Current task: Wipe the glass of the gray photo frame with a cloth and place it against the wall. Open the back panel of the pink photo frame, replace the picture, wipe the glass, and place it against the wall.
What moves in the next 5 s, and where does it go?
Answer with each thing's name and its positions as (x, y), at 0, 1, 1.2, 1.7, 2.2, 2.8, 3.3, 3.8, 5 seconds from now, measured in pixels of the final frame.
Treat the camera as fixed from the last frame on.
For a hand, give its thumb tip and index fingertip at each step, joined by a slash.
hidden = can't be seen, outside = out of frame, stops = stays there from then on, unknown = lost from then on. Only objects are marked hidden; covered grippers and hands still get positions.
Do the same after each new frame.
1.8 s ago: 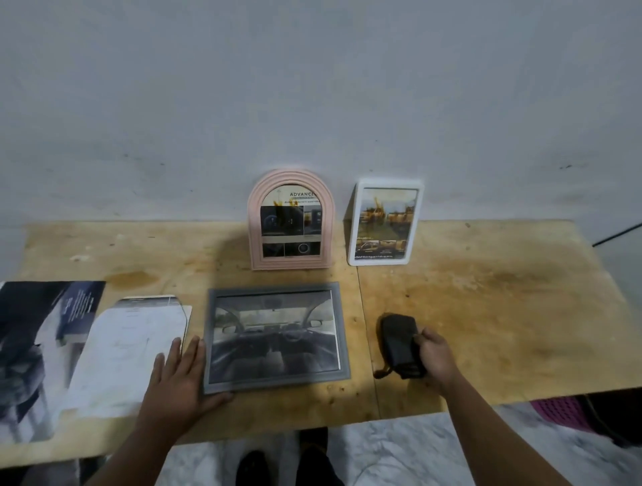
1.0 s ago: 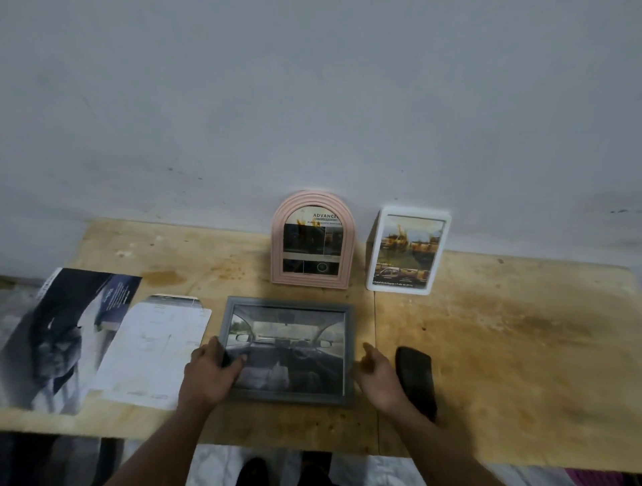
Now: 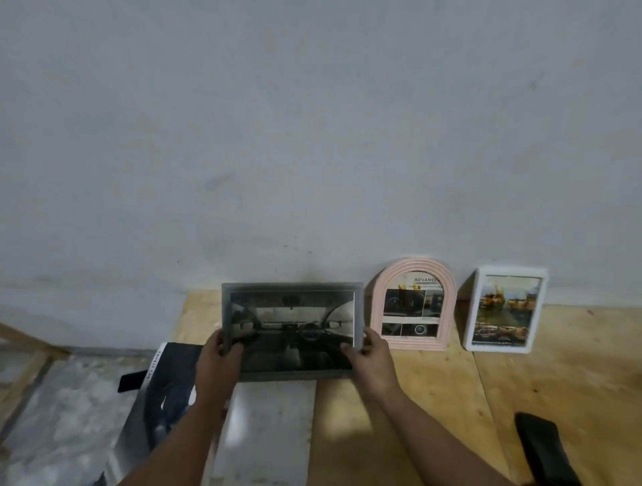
gray rectangular photo frame: (292, 332) (304, 297) stops
pink arched photo frame: (413, 305) (413, 305) (413, 305) (413, 304) (417, 320) (443, 360) (430, 394) (416, 424) (412, 431)
brown arched back panel: hidden hidden hidden hidden hidden hidden (431, 385) (418, 422) (413, 430)
brochure cutout with white pickup truck: (413, 305) (413, 305) (413, 305) (413, 304) (419, 320) (447, 360) hidden hidden hidden
left hand: (238, 351)/(239, 340) (258, 323)/(255, 302) (259, 329)/(259, 311) (365, 330)/(361, 314) (397, 334)/(395, 326) (447, 358)/(451, 355) (455, 430)/(462, 395) outside/(438, 477) outside/(367, 430)
right hand: (339, 344)/(352, 329) (331, 319)/(349, 306) (329, 325)/(344, 317) (440, 318)/(449, 313) (456, 321)/(461, 310) (502, 347)/(477, 359) (512, 366)/(503, 377) (486, 424)/(476, 416) (466, 431)/(476, 439)

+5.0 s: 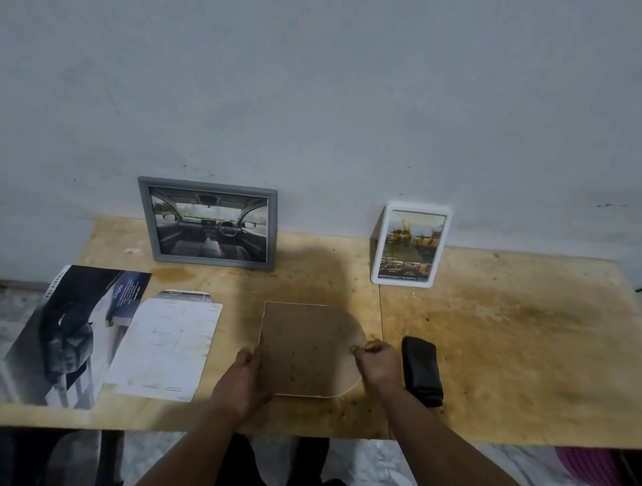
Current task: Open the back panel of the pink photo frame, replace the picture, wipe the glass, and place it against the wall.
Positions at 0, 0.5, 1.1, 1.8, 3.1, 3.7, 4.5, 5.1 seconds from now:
pink arched photo frame: (311, 351) (314, 354) (313, 352) (309, 356) (311, 364) (312, 365) (311, 360) (309, 356)
brown arched back panel: (311, 350) (314, 352) (332, 274) (321, 278) stops
brochure cutout with white pickup truck: hidden hidden (312, 353) (309, 356) (311, 365) (313, 363) (155, 315) (45, 334)
left hand: (273, 391)/(263, 347) (272, 392)/(261, 348) (274, 393)/(267, 352) (277, 392)/(262, 353) (273, 407)/(259, 359) (284, 408)/(259, 368) (115, 338)/(111, 333) (9, 378)/(11, 388)
right hand: (353, 349)/(361, 355) (363, 353)/(366, 360) (379, 266)/(373, 261) (341, 360)/(354, 333) (331, 381)/(356, 350) (346, 375)/(357, 344) (200, 285)/(200, 274) (101, 294)/(98, 295)

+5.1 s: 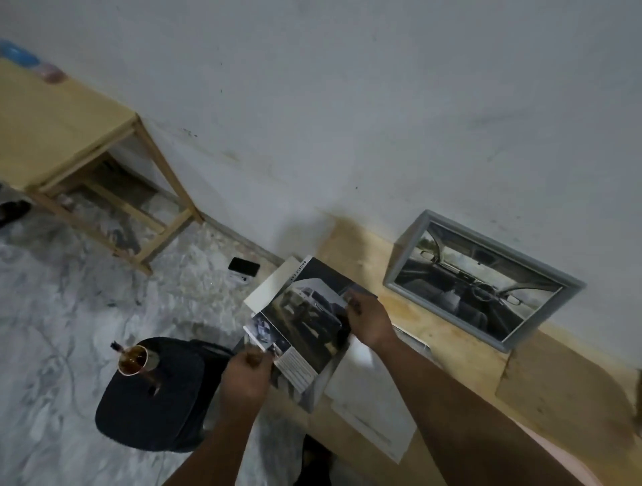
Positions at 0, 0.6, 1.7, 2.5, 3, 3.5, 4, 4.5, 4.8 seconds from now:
pink arched photo frame: (547, 463) (547, 463) (547, 463) (547, 463) (547, 463) outside outside outside outside
brown arched back panel: (564, 399) (564, 399) (564, 399) (564, 399) (564, 399) (569, 394) (574, 391) outside outside
dark truck picture with white back: (373, 386) (377, 378) (445, 397) outside outside outside stops
left hand: (268, 354)/(267, 364) (296, 382)/(299, 350) (330, 364)/(318, 356) outside/(499, 466) outside/(491, 451) outside/(487, 450) outside/(485, 449) outside/(486, 457) outside/(474, 458)
right hand: (348, 307)/(340, 305) (368, 397)/(406, 349) (432, 372)/(456, 356) outside outside (632, 443)/(616, 469) outside outside outside

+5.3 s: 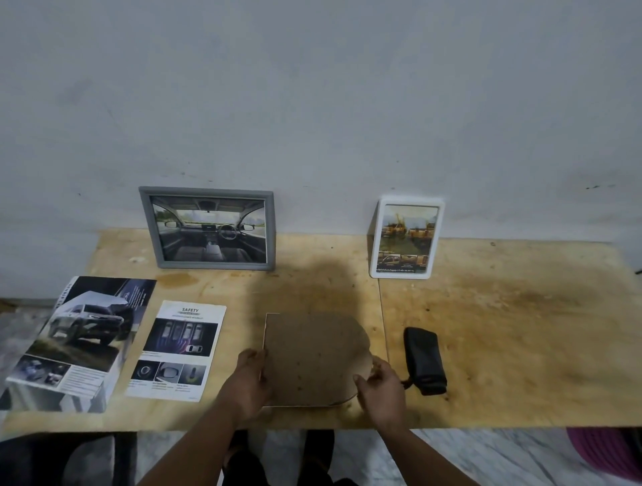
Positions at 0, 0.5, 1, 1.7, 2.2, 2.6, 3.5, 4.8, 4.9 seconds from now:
pink arched photo frame: (316, 361) (313, 361) (309, 358) (309, 358) (309, 358) (316, 358) (309, 344) (319, 325) (319, 326)
black cloth: (424, 361) (424, 361) (424, 361) (424, 361) (424, 361) (424, 361) (424, 361) (420, 352) (417, 347)
brown arched back panel: (317, 359) (313, 360) (309, 357) (309, 357) (309, 357) (316, 358) (309, 344) hidden hidden
left hand: (270, 382)/(271, 356) (268, 388)/(265, 362) (270, 383)/(281, 328) (283, 391)/(281, 323) (284, 391)/(287, 325) (296, 414)/(286, 363) (297, 388)/(274, 349) (285, 357)/(283, 359) (286, 362)/(285, 366)
right hand: (355, 377)/(367, 360) (352, 380)/(366, 346) (343, 374)/(353, 331) (321, 379)/(333, 327) (328, 375)/(333, 327) (364, 357)/(368, 349) (358, 344)/(356, 333) (420, 355)/(420, 355) (420, 353)/(414, 350)

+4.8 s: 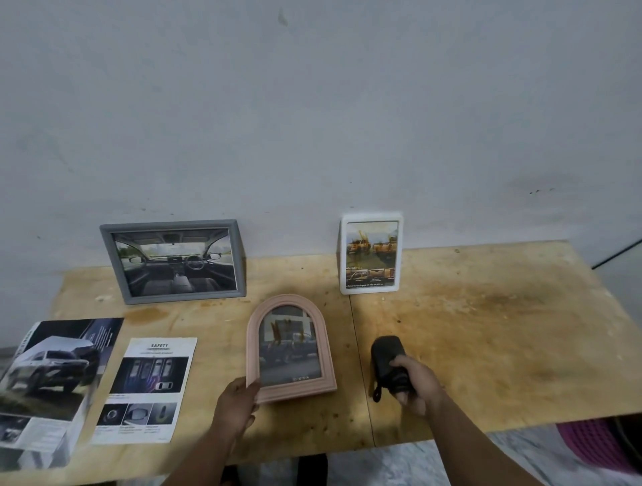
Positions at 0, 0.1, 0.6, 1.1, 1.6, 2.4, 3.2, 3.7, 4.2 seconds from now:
black cloth: (390, 365) (386, 360) (344, 367) (283, 310) (270, 361) (266, 377) (294, 324) (287, 332) (286, 368)
left hand: (256, 384)/(255, 387) (257, 389)/(258, 393) (258, 395)/(245, 375) (272, 400)/(245, 358) stops
right hand: (390, 367)/(391, 368) (389, 366)/(385, 364) (350, 382)/(343, 364) (282, 316)/(282, 310) (271, 375)/(265, 369) (271, 377)/(266, 387) (296, 330)/(294, 322) (288, 326)/(287, 324) (289, 373)/(289, 371)

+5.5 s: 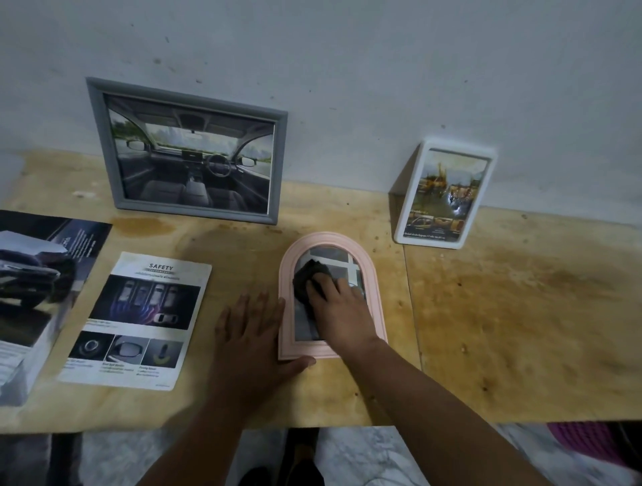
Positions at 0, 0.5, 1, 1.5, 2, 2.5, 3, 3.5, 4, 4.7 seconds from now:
black cloth: (311, 281) (337, 265) (334, 322) (342, 273) (314, 324) (330, 264) (327, 322) (505, 337) (453, 332) (470, 331)
left hand: (310, 357)/(278, 301) (309, 359)/(279, 303) (311, 361)/(279, 303) (309, 356)/(280, 298) (307, 358)/(277, 304) (310, 359)/(280, 300) (308, 356)/(279, 301) (316, 344)/(277, 298) (315, 354)/(279, 314) (301, 288)/(283, 300)
right hand: (323, 317)/(316, 291) (347, 288)/(342, 267) (336, 347)/(332, 339) (349, 303)/(347, 283) (319, 337)/(319, 340) (338, 280)/(332, 271) (348, 306)/(334, 306) (509, 345)/(488, 314) (462, 342)/(460, 320) (388, 315)/(390, 295)

